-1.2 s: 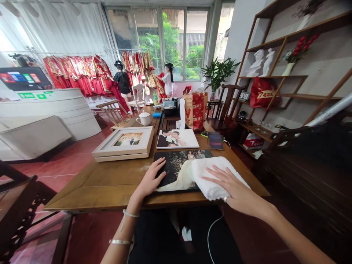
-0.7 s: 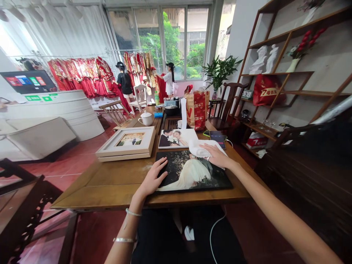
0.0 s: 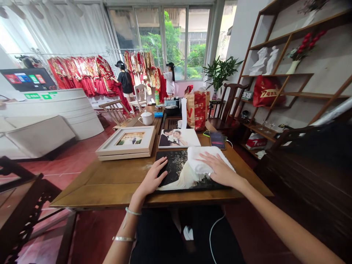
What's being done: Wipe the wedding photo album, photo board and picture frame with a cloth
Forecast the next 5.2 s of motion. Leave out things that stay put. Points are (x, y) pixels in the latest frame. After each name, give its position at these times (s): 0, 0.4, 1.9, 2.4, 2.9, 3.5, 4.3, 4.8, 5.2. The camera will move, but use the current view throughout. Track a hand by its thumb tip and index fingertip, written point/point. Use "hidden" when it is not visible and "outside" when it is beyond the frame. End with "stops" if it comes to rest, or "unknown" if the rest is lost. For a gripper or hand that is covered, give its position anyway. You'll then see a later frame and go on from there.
white folded cloth: (208, 161) (203, 161) (206, 153) (205, 178) (192, 158) (209, 160) (210, 162) (168, 149) (198, 151)
right hand: (213, 175)/(196, 160) (206, 178)/(188, 162) (202, 163)/(193, 152) (215, 199)/(189, 179) (190, 173)/(178, 158) (201, 170)/(195, 158) (203, 168)/(198, 159) (163, 157)/(161, 152) (194, 162)/(187, 152)

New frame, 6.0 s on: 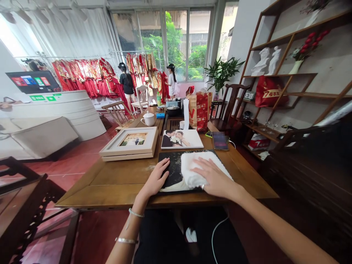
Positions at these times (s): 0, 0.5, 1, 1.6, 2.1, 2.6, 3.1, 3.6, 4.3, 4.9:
white folded cloth: (203, 169) (189, 171) (192, 156) (196, 191) (198, 152) (204, 175) (196, 165) (216, 162) (222, 185) (207, 150)
right hand: (206, 186)/(189, 171) (192, 190)/(171, 175) (193, 169)/(178, 158) (206, 217)/(176, 192) (189, 164)/(183, 152) (207, 195)/(187, 177) (193, 182)/(180, 167) (215, 175)/(201, 161) (221, 204)/(203, 182) (201, 161)/(196, 149)

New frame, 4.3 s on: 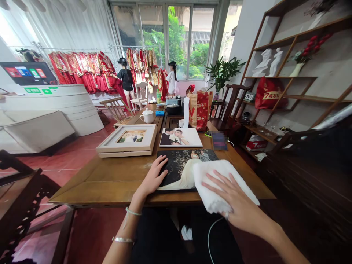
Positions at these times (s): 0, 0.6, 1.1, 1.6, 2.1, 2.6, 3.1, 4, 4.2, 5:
white folded cloth: (222, 184) (207, 149) (219, 186) (206, 147) (214, 185) (200, 152) (206, 182) (198, 192) (196, 171) (199, 188)
right hand: (220, 203)/(202, 181) (201, 160)/(195, 148) (216, 208)/(200, 186) (198, 155)/(195, 144) (212, 207)/(193, 184) (191, 163)/(186, 152) (203, 205)/(186, 183) (195, 220)/(177, 192) (189, 189)/(178, 171) (188, 208)/(179, 191)

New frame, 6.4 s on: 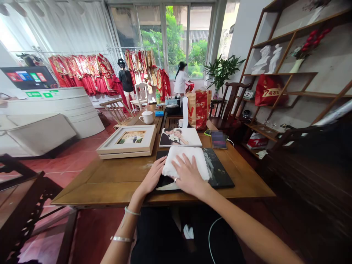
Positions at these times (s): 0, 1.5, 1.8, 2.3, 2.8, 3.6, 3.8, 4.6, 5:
white folded cloth: (186, 163) (211, 158) (207, 149) (221, 184) (207, 147) (210, 159) (205, 148) (216, 184) (203, 148)
right hand: (172, 176)/(172, 162) (206, 174)/(198, 160) (204, 161)/(192, 149) (231, 205)/(202, 184) (206, 157)/(194, 147) (213, 174)/(195, 159) (205, 158)/(193, 147) (223, 207)/(196, 183) (202, 159)/(190, 148)

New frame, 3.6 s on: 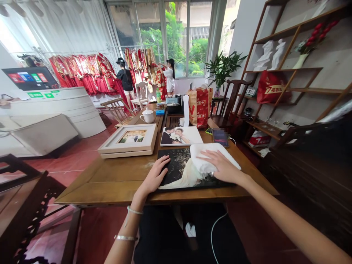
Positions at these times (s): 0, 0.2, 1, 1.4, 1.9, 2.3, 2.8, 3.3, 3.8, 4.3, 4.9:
white folded cloth: (212, 158) (207, 147) (220, 183) (205, 147) (214, 183) (204, 160) (200, 163) (203, 169) (193, 158) (206, 168) (191, 160)
right hand: (216, 173)/(197, 158) (207, 157)/(195, 146) (227, 206)/(199, 182) (205, 158)/(192, 146) (222, 206)/(193, 182) (207, 176)/(189, 160) (201, 180)/(183, 163) (208, 188)/(185, 169) (192, 175)/(177, 159) (210, 186)/(189, 168) (184, 176)/(175, 159)

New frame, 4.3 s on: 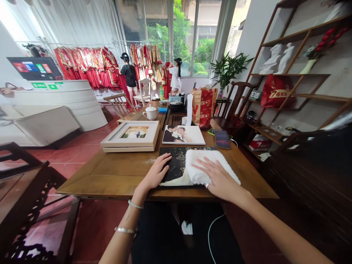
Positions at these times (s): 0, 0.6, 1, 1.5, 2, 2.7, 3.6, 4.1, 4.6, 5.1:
white folded cloth: (210, 166) (195, 159) (193, 188) (198, 149) (185, 146) (194, 164) (212, 146) (225, 187) (208, 145) (220, 170)
right hand: (212, 185)/(192, 166) (187, 173)/(178, 156) (193, 213)/(175, 189) (189, 155)/(188, 149) (179, 153)/(176, 146) (183, 179)/(179, 162) (204, 154)/(200, 143) (229, 208)/(207, 188) (203, 152)/(198, 142) (220, 188)/(203, 169)

